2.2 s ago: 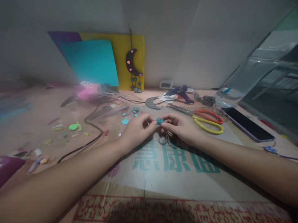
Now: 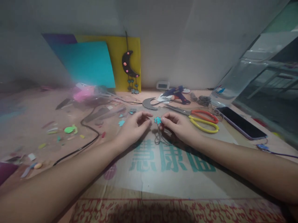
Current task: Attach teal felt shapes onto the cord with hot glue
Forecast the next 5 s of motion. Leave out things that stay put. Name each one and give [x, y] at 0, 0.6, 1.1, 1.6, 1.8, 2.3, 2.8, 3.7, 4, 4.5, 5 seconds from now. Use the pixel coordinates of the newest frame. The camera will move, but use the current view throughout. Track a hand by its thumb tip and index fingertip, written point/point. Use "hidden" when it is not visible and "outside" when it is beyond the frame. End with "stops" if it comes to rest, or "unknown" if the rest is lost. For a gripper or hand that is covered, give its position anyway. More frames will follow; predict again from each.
teal felt flower: [157, 120] [156, 121] [153, 117] [154, 118] [152, 115] [150, 115] [150, 115] [151, 114] [151, 115] [148, 113] [145, 110]
thin grey cord: [160, 138] [161, 137] [160, 135] [159, 133] [162, 130] [159, 133] [159, 133] [152, 131] [154, 134] [160, 133] [170, 124]
left hand: [151, 120]/[152, 117] [152, 120]/[150, 126] [149, 117]/[148, 123] [149, 117]/[148, 123] [148, 115]/[147, 122] [146, 114]/[145, 121] [147, 114]/[145, 121] [150, 114]/[148, 120] [151, 115]/[149, 121] [146, 113]/[143, 120] [143, 110]/[142, 117]
right hand: [159, 118]/[162, 124] [159, 120]/[159, 123] [157, 125]/[159, 129] [159, 121]/[156, 127] [163, 116]/[161, 113] [173, 118]/[174, 117] [175, 119]/[176, 120] [152, 129]/[153, 131] [150, 125]/[154, 129] [172, 127]/[164, 110] [195, 103]/[190, 98]

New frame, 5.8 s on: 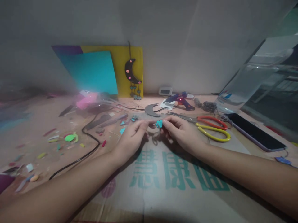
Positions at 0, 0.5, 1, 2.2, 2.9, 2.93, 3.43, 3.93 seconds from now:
teal felt flower: [159, 124] [163, 120] [167, 123] [153, 125] [153, 126] [153, 126] [154, 125] [157, 127]
thin grey cord: [157, 136] [158, 129] [161, 129] [157, 130] [157, 131] [157, 131] [157, 129] [153, 129]
left hand: [149, 121]/[153, 128] [141, 122]/[142, 118] [139, 119]/[135, 112] [149, 124]/[149, 131] [150, 125]/[150, 132] [150, 125]/[150, 132] [149, 125]/[150, 132] [152, 125]/[154, 133]
right hand: [161, 121]/[162, 128] [165, 118]/[167, 126] [168, 119]/[170, 126] [156, 133]/[157, 130] [154, 138]/[154, 124] [154, 141]/[153, 124] [157, 127]/[160, 135] [159, 125]/[159, 132]

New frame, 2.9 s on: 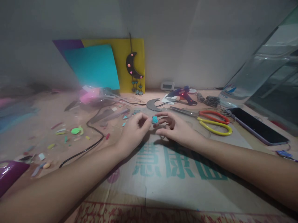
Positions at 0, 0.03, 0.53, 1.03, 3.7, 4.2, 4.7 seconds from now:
teal felt flower: [155, 120] [155, 120] [155, 119] [158, 120] [164, 111] [158, 118] [156, 119]
left hand: [152, 118]/[151, 125] [151, 118]/[151, 125] [151, 118]/[151, 125] [153, 118]/[155, 126] [149, 117]/[146, 107] [155, 120]/[157, 121] [153, 121]/[153, 125]
right hand: [155, 131]/[155, 118] [155, 133]/[155, 117] [159, 121]/[161, 128] [160, 119]/[160, 126] [166, 110]/[166, 118] [161, 118]/[159, 123] [162, 117]/[160, 124]

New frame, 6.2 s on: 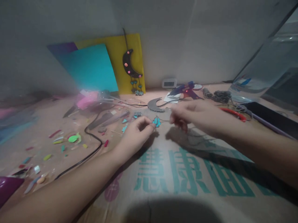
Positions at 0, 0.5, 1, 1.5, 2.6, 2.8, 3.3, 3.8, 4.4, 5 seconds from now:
teal felt flower: [157, 123] [159, 125] [159, 124] [160, 124] [158, 135] [161, 131] [162, 126] stops
thin grey cord: [191, 135] [159, 119] [159, 119] hidden [158, 128] [160, 127] [163, 126] [166, 124] hidden hidden
left hand: [154, 125]/[152, 129] [157, 127]/[154, 132] [155, 128]/[153, 133] [158, 128]/[155, 136] [156, 128]/[164, 117] [156, 126]/[161, 126] [159, 127]/[161, 128] [159, 129]/[159, 135] stops
right hand: [167, 109]/[173, 120] [162, 123]/[162, 127] [156, 129]/[159, 125] [157, 127]/[160, 126] [158, 135]/[161, 137] [160, 130]/[163, 132] [161, 127]/[164, 128] [161, 127]/[163, 127] [161, 127]/[163, 128] [163, 122]/[164, 127]

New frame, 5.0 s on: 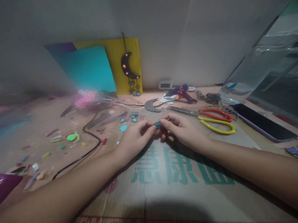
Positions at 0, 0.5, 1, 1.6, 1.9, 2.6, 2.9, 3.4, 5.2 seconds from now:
thin grey cord: hidden hidden hidden hidden hidden hidden hidden [150, 122] [188, 133]
left hand: [155, 127]/[157, 131] [157, 130]/[158, 131] [155, 128]/[157, 134] [155, 130]/[155, 133] [155, 128]/[157, 131] [155, 128]/[155, 132] [156, 128]/[156, 132] [154, 125]/[154, 125] [153, 125]/[153, 127]
right hand: [159, 121]/[160, 125] [158, 125]/[159, 129] [158, 125]/[160, 128] [157, 126]/[158, 127] [158, 124]/[159, 125] [157, 125]/[158, 129] [158, 124]/[158, 130] [159, 121]/[161, 125] [180, 97]/[182, 97]

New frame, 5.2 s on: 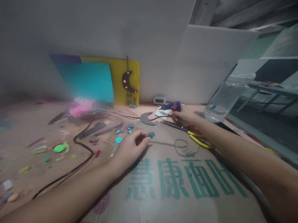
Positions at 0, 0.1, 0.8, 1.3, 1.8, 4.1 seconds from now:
thin grey cord: [179, 146] [179, 147] [156, 141] [158, 143] stops
dark blue hot glue gun: [171, 107] [175, 105] [182, 134] [180, 138] stops
right hand: [172, 113]/[174, 112] [174, 110]/[176, 112] [172, 141]/[172, 138] [173, 145]/[174, 144] [172, 146]/[174, 144] [171, 143]/[178, 144]

